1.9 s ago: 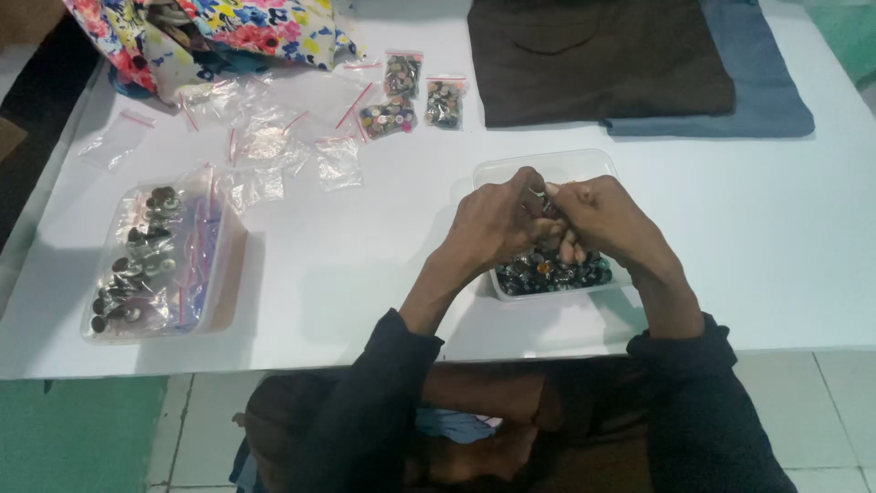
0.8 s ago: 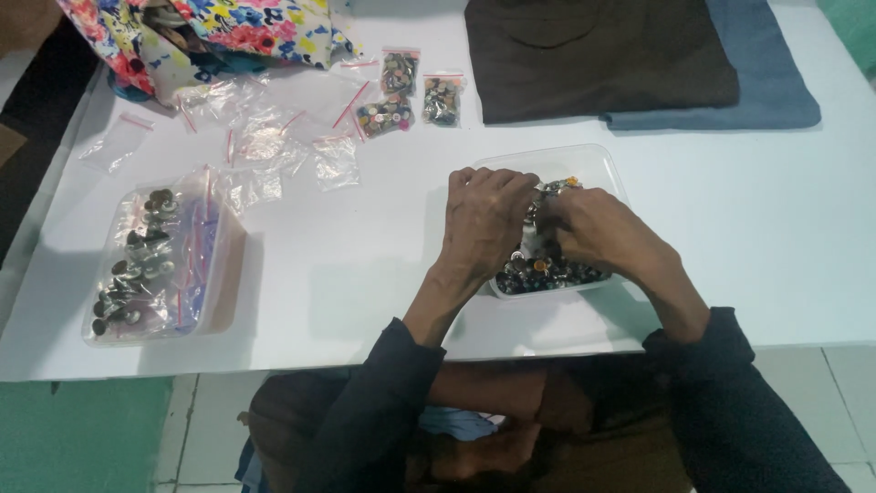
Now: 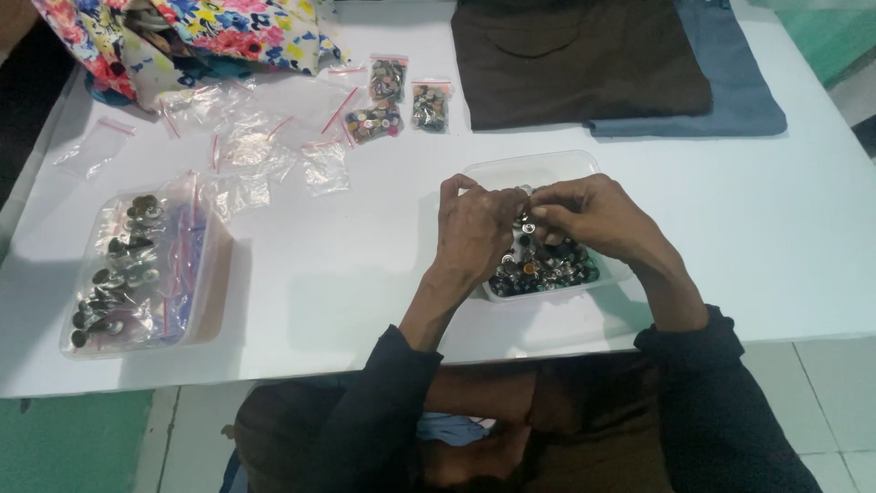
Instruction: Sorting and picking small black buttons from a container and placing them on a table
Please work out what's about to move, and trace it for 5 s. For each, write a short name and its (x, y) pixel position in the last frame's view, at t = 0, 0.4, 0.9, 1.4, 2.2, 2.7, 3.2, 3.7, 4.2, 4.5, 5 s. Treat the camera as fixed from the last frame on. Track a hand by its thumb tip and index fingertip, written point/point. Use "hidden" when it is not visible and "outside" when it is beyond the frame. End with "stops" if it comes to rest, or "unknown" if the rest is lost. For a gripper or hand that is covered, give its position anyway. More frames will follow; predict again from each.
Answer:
left hand: (516, 208)/(525, 204) (513, 202)/(518, 194) (365, 264)/(367, 256) (366, 265)/(371, 254) (370, 257)/(364, 236) (497, 220)/(524, 202) (497, 213)/(515, 199) (518, 212)/(533, 201) (519, 214)/(530, 200) (522, 217)/(533, 198) (516, 211)/(527, 190)
right hand: (537, 216)/(526, 204) (525, 202)/(517, 187) (377, 265)/(375, 260) (378, 263)/(384, 257) (388, 276)/(382, 244) (550, 223)/(542, 212) (546, 199)/(532, 195) (547, 208)/(535, 200) (545, 215)/(532, 196) (539, 225)/(537, 210) (540, 236)/(534, 221)

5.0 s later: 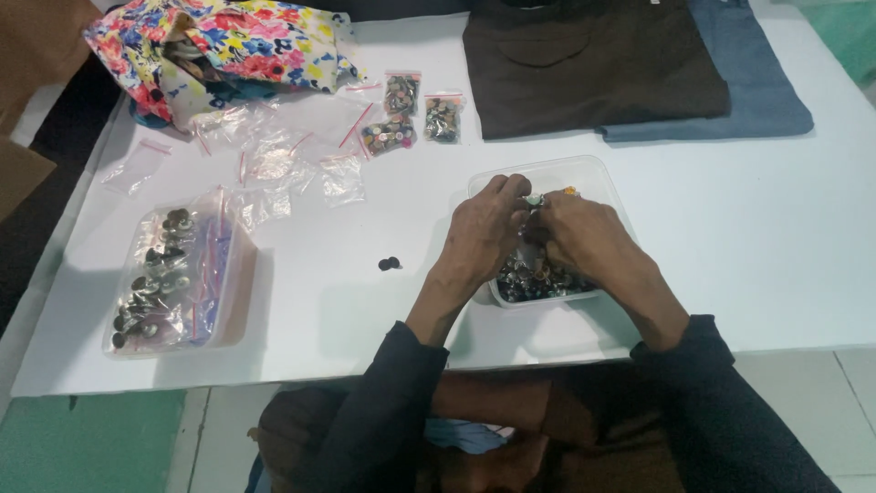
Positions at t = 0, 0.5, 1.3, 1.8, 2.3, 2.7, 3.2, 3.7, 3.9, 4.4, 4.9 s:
left hand: (520, 216)/(529, 195) (513, 216)/(526, 188) (522, 217)/(534, 198) (517, 211)/(530, 203) (522, 200)/(530, 196) (457, 250)/(461, 247) (386, 285)/(383, 278) (386, 286)/(376, 260) (386, 285)/(381, 260) (388, 281)/(388, 254) (393, 288)/(380, 257)
right hand: (545, 240)/(540, 226) (528, 252)/(528, 241) (543, 206)/(534, 195) (542, 207)/(536, 194) (535, 197)/(527, 186) (479, 245)/(463, 241) (400, 285)/(397, 279) (395, 285)/(404, 260) (398, 283)/(404, 256) (405, 275)/(412, 251) (406, 281)/(416, 248)

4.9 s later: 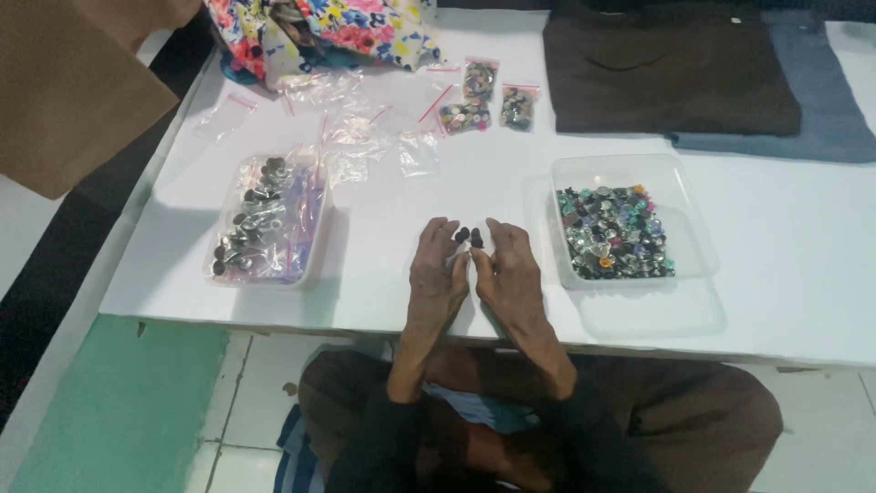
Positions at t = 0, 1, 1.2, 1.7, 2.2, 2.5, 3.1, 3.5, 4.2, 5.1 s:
left hand: (464, 255)/(457, 223) (567, 210)/(588, 194) (587, 191)/(595, 176) (605, 196)/(613, 184) (584, 194)/(587, 190) (583, 195)/(587, 193) (581, 196)/(588, 191) (577, 193)/(582, 191) (580, 196)/(585, 189) (583, 188)/(584, 187)
right hand: (476, 249)/(489, 220) (603, 217)/(591, 213) (616, 191)/(604, 177) (623, 186)/(623, 162) (593, 227)/(587, 224) (589, 235)/(592, 230) (599, 211)/(583, 199) (596, 213)/(591, 202) (584, 220)/(579, 206) (581, 220)/(578, 220)

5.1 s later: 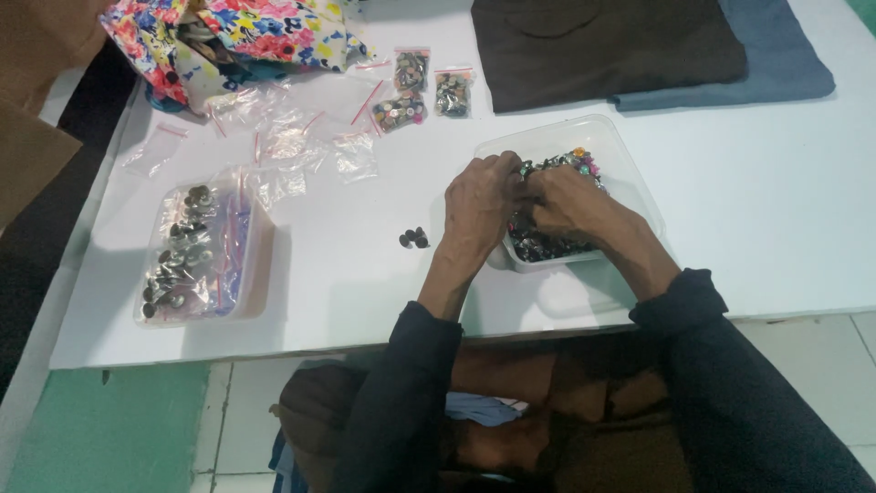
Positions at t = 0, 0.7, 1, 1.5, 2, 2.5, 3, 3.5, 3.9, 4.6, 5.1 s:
small black button: hidden hidden hidden hidden (404, 269) (404, 255) stops
small black button: hidden hidden hidden hidden (428, 269) (419, 252) (416, 246) stops
left hand: (515, 174)/(516, 173) (514, 175)/(516, 167) (509, 171)/(514, 162) (517, 158)/(522, 152) (402, 270)/(397, 267) (402, 264)/(391, 243) (406, 264)/(393, 238) (485, 201)/(494, 172) (497, 181)/(511, 155) (521, 175)/(532, 160) (508, 181)/(522, 161)
right hand: (522, 207)/(520, 206) (530, 200)/(528, 204) (518, 209)/(516, 205) (530, 154)/(526, 146) (435, 274)/(427, 268) (417, 258)/(428, 237) (419, 263)/(429, 235) (530, 193)/(527, 190) (523, 198)/(514, 186) (538, 165)/(519, 166) (530, 190)/(523, 178)

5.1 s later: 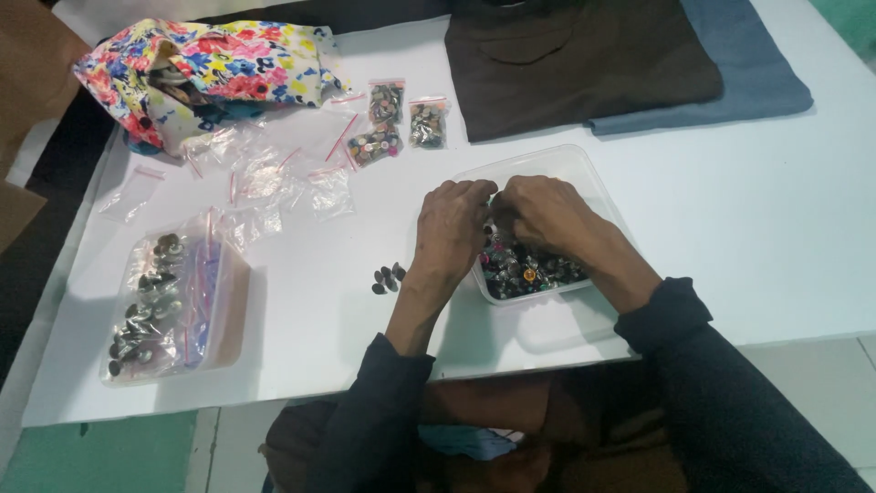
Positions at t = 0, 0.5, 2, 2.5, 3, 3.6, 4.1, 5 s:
small black button: hidden hidden hidden (380, 242) (403, 256) (372, 291) (368, 290) hidden
small black button: hidden hidden hidden hidden (466, 219) (393, 288) (391, 285) hidden
left hand: (482, 213)/(495, 192) (486, 213)/(494, 193) (482, 204)/(499, 196) (382, 251)/(379, 243) (402, 261)/(400, 253) (386, 296)/(374, 280) (382, 298)/(371, 271) (329, 272)/(327, 244)
right hand: (504, 222)/(497, 209) (505, 206)/(499, 206) (515, 199)/(499, 188) (503, 208)/(498, 196) (468, 223)/(460, 208) (396, 294)/(391, 275) (392, 294)/(388, 259) (344, 222)/(339, 193)

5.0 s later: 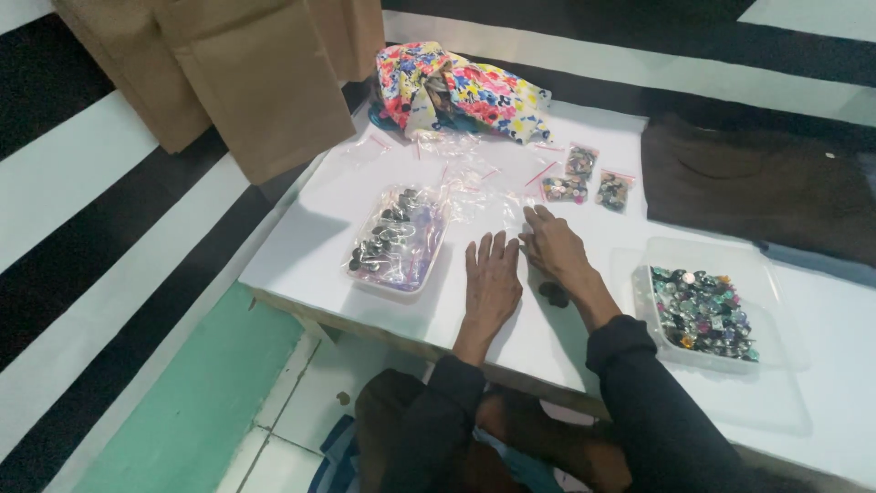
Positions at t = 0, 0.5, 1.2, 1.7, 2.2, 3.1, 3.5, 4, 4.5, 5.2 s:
small clear zip bag: (519, 212) (520, 230) (536, 236) (550, 244) (538, 233) (541, 230) (550, 245) (557, 258) (531, 254) (529, 265)
left hand: (511, 266)/(516, 244) (509, 253)/(505, 238) (538, 225)/(533, 226) (550, 236)/(551, 240) (539, 222)/(539, 228) (541, 236)/(546, 236) (546, 241)/(542, 243) (544, 264)/(553, 258) (525, 253)/(526, 250) (529, 262)/(531, 255)
right hand: (521, 234)/(524, 212) (541, 227)/(540, 222) (573, 217)/(581, 210) (548, 228)/(544, 223) (544, 243)/(541, 209) (555, 243)/(544, 224) (563, 280)/(555, 252) (580, 268)/(565, 257) (563, 276)/(553, 242) (577, 295)/(573, 289)

